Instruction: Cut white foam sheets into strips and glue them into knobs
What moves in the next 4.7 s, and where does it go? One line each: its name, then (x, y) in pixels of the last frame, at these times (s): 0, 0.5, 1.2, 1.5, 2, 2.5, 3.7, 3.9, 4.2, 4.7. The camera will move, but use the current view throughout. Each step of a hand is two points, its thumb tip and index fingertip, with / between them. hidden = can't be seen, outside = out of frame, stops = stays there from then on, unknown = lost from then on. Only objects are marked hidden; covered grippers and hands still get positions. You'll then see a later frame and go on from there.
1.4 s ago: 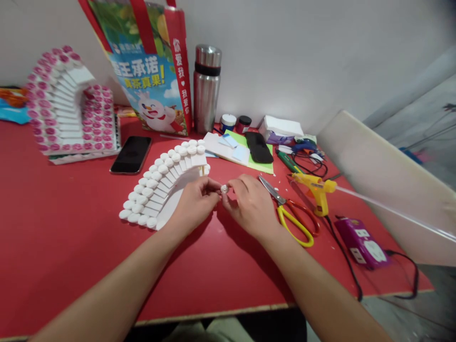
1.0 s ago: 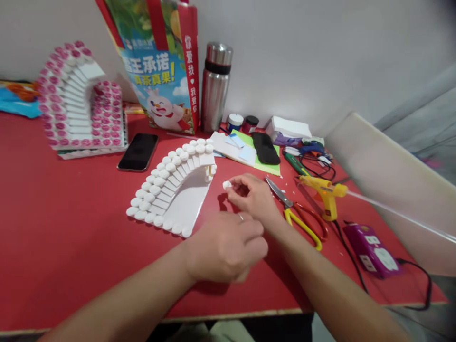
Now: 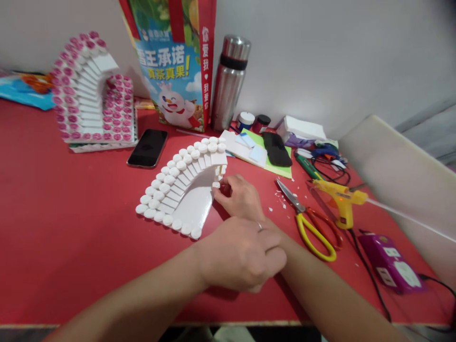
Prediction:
left hand: (268, 255)/(265, 262) (262, 254)/(262, 260) (261, 245)/(259, 254) (210, 193)/(216, 196) (208, 198)/(212, 196) (206, 195)/(210, 194) stops
right hand: (216, 187)/(219, 187) (225, 198)/(216, 186) (226, 196)/(216, 184) (239, 181)/(230, 173) (235, 180)/(226, 173) (223, 193)/(212, 182) (233, 183)/(222, 169) (230, 182)/(220, 170) stops

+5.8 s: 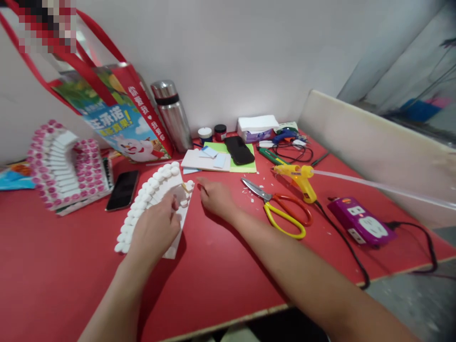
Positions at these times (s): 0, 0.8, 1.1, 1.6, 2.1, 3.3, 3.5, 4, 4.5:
white foam staircase model: (152, 198) (159, 212) (158, 213) (163, 214) (163, 213) (159, 204) stops
left hand: (171, 213)/(176, 209) (135, 244)/(116, 227) (139, 246)/(116, 228) (138, 248)/(119, 227) (138, 246)/(120, 226) (189, 218)/(181, 211) stops
right hand: (202, 187)/(197, 178) (202, 209)/(185, 194) (200, 206)/(188, 192) (203, 202)/(195, 186) (200, 207)/(187, 189) (195, 204)/(187, 199) (197, 204)/(187, 199) (199, 204)/(188, 199) (201, 199)/(189, 192)

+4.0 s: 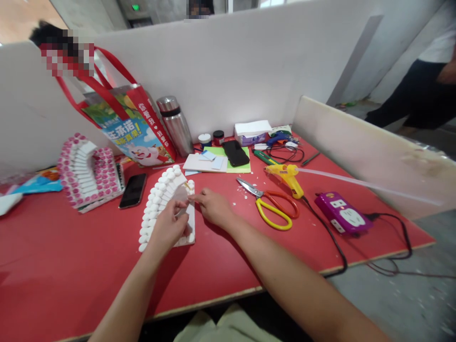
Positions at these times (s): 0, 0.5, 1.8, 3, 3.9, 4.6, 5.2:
right hand: (199, 202)/(189, 198) (201, 197)/(190, 192) (199, 201)/(188, 197) (204, 194)/(192, 183) stops

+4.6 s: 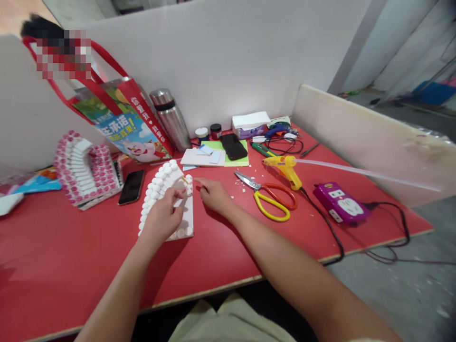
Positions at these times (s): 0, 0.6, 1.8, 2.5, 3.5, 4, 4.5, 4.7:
white foam staircase model: (162, 193) (162, 193) hidden (175, 215) (179, 214) (157, 199) (128, 196) (130, 198)
right hand: (202, 189)/(190, 178) (203, 188)/(192, 178) (202, 232)/(204, 219) (210, 235)/(209, 223) (207, 235)/(208, 223) (202, 256)/(195, 253) (151, 279)/(153, 243) (194, 198)/(203, 179)

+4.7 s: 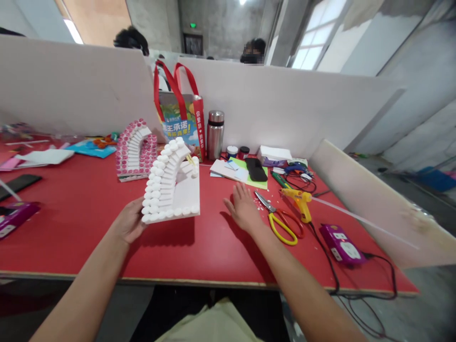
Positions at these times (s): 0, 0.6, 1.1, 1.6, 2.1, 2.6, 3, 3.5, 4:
white foam staircase model: (170, 184) (183, 195) (196, 193) (193, 193) (193, 193) (193, 193) (193, 193) (189, 190) (183, 189)
left hand: (154, 199)/(160, 194) (168, 206)/(172, 202) (179, 198)/(180, 198) (152, 231)/(157, 228) (161, 339)/(177, 305) (181, 276)/(195, 254) (217, 233)/(231, 219) (216, 226)/(217, 208) (225, 226)/(218, 198)
right hand: (219, 201)/(228, 188) (236, 197)/(231, 194) stops

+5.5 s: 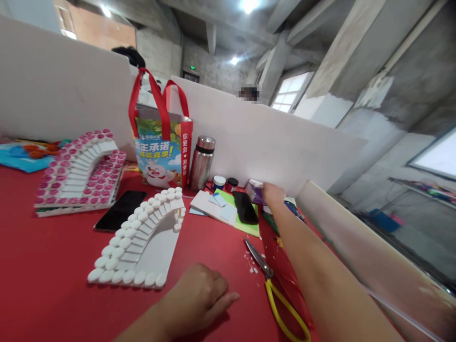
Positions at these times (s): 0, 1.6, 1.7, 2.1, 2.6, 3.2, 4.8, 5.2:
white tissue sheets: (257, 184) (218, 240) (218, 237) (226, 244) (214, 238) (204, 229) (217, 221) (218, 220)
left hand: (237, 296)/(222, 302) (204, 230)/(207, 222) (204, 231)/(205, 221) (211, 237)/(206, 222) (201, 234)/(205, 234) (191, 222)/(210, 224) (194, 228)/(198, 226) (209, 236)/(203, 219)
right hand: (267, 187)/(264, 188) (235, 255)/(234, 221) (237, 252)/(236, 220) (230, 249)/(235, 218) (231, 235)/(229, 222) (209, 257)/(207, 233) (235, 233)/(231, 227) (240, 233)/(239, 227)

